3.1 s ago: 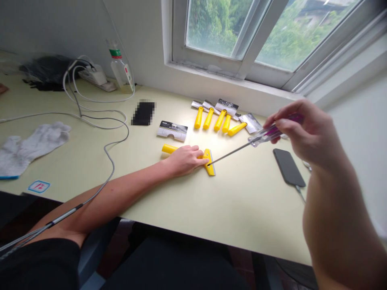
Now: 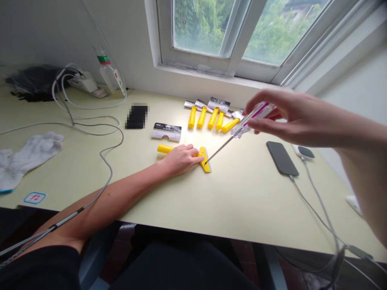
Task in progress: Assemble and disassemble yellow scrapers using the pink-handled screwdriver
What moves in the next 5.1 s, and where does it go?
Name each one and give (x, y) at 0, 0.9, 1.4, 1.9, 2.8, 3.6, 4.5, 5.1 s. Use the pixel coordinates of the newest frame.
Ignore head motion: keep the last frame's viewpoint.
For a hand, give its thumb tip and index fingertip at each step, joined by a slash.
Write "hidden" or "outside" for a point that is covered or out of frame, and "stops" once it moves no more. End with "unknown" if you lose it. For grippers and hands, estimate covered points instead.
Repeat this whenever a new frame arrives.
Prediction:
yellow scraper: (187, 155) (188, 156) (187, 154) (184, 147) (181, 144) (186, 151) stops
yellow clamp plate: hidden hidden hidden (208, 162) (210, 159) (224, 157) stops
metal scraper blade: hidden hidden hidden (212, 159) hidden (234, 163) stops
left hand: (197, 160)/(203, 160) (196, 158)/(202, 157) (196, 156)/(196, 157) (191, 149)/(193, 147) (189, 146)/(191, 144) (197, 154)/(198, 153) (198, 154)/(199, 154) (195, 153)/(198, 151)

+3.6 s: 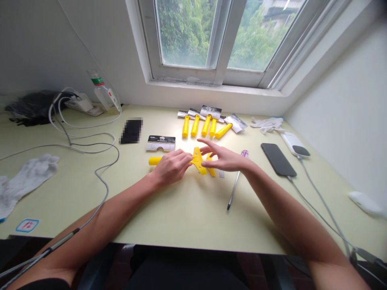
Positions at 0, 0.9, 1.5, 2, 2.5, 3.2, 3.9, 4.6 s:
left hand: (191, 163)/(192, 163) (192, 164)/(194, 163) (190, 162)/(193, 160) (191, 161)/(194, 159) (189, 159)/(193, 156) stops
right hand: (203, 165)/(198, 141) (197, 155)/(196, 153) (215, 153)/(213, 154) (200, 160)/(197, 146) (199, 162)/(196, 146) (206, 153)/(206, 155) (222, 165)/(222, 162) (219, 159)/(224, 159)

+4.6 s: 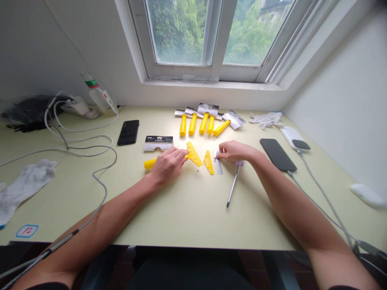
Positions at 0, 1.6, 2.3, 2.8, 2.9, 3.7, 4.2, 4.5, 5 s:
yellow scraper: (175, 158) (161, 138) (161, 135) (158, 117) stops
yellow scraper: (183, 124) (183, 124) (183, 124) (183, 124) (183, 124) (181, 124) (179, 125) (177, 121) (184, 150)
black and white packaging card: (180, 114) (180, 114) (180, 114) (180, 114) (180, 114) (180, 114) (178, 115) (176, 110) (196, 134)
left hand: (185, 158)/(189, 155) (167, 126)/(164, 123) (163, 142)/(160, 137) (164, 139)/(164, 133) (164, 138)/(162, 130) (168, 141)/(166, 134) (169, 133)/(168, 127) (168, 122)/(171, 123) (182, 154)/(189, 153)
right hand: (217, 156)/(222, 156) (222, 146)/(229, 149) unknown

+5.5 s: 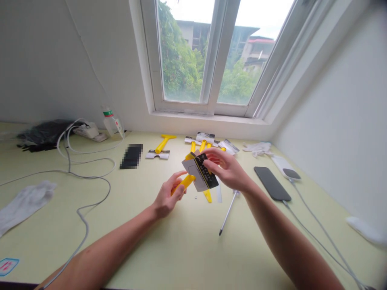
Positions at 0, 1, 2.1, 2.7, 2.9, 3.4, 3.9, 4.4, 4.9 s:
pink-handled screwdriver: (230, 205) (230, 205) (230, 205) (230, 205) (230, 205) (230, 205) (230, 205) (236, 198) (249, 163)
yellow scraper: (187, 181) (176, 202) (190, 209) (211, 174) (215, 169) (228, 155) (199, 176) (176, 179) (187, 218)
black and white packaging card: (201, 172) (194, 188) (203, 194) (208, 180) (211, 194) (174, 150) stops
left hand: (184, 185)/(188, 174) (185, 184)/(180, 156) (189, 187)/(192, 183) (193, 189)/(199, 188) (197, 200)/(203, 204) (166, 150)/(164, 148) (194, 177)/(201, 176) (179, 178)/(182, 181) (184, 222)/(185, 219)
right hand: (204, 162)/(199, 156) (191, 181)/(188, 160) (196, 181)/(195, 164) (220, 151)/(229, 134) (223, 148)/(234, 132) (250, 132)/(267, 122) (209, 152)/(216, 143) (233, 178)/(238, 171) (263, 138)/(267, 135)

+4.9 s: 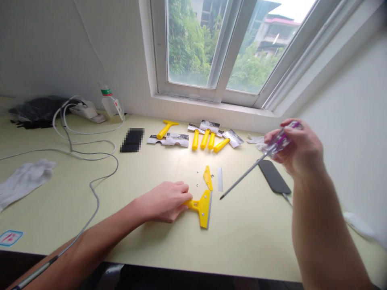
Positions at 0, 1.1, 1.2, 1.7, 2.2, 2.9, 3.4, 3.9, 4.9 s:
pink-handled screwdriver: (264, 155) (237, 149) (236, 151) (229, 150) (235, 149) (240, 150) (244, 151) (246, 152) (253, 146)
metal scraper blade: (220, 179) (220, 179) (220, 179) (220, 179) (220, 179) (220, 179) (220, 179) (221, 183) (228, 177)
small metal nut: (197, 185) (197, 185) (197, 185) (199, 175) (199, 178) hidden hidden hidden hidden
left hand: (186, 208)/(186, 206) (193, 209)/(196, 208) (193, 210)/(196, 209) (194, 210)/(196, 208) (193, 183)/(199, 174) (197, 170)/(197, 177) (195, 166)/(194, 173) (186, 163)/(187, 169) (186, 163)/(187, 167)
right hand: (282, 130)/(286, 126) (242, 135)/(246, 125) (240, 138)/(243, 129) (234, 138)/(238, 130) (243, 133)/(247, 126) (244, 136)/(245, 126) (247, 136)/(247, 126) (249, 136)/(250, 127) (259, 132)/(262, 122)

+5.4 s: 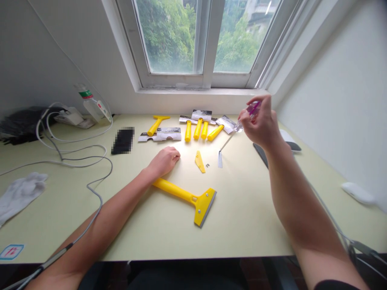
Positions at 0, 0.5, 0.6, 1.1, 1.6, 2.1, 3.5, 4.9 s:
pink-handled screwdriver: (238, 128) (232, 133) (230, 133) (232, 131) (232, 130) (235, 126) (217, 143) (211, 140)
yellow scraper: (186, 195) (186, 195) (186, 195) (186, 195) (186, 195) (186, 195) (175, 186) (172, 183)
small metal screws: (207, 165) (207, 165) (208, 165) (209, 162) (209, 160) hidden (203, 157) hidden
right hand: (243, 113)/(246, 103) (236, 115)/(236, 102) (233, 117)/(233, 105) (237, 114)/(240, 104) (238, 113)/(241, 101) (241, 112)/(243, 100) (218, 123)/(222, 115) (216, 124)/(218, 113)

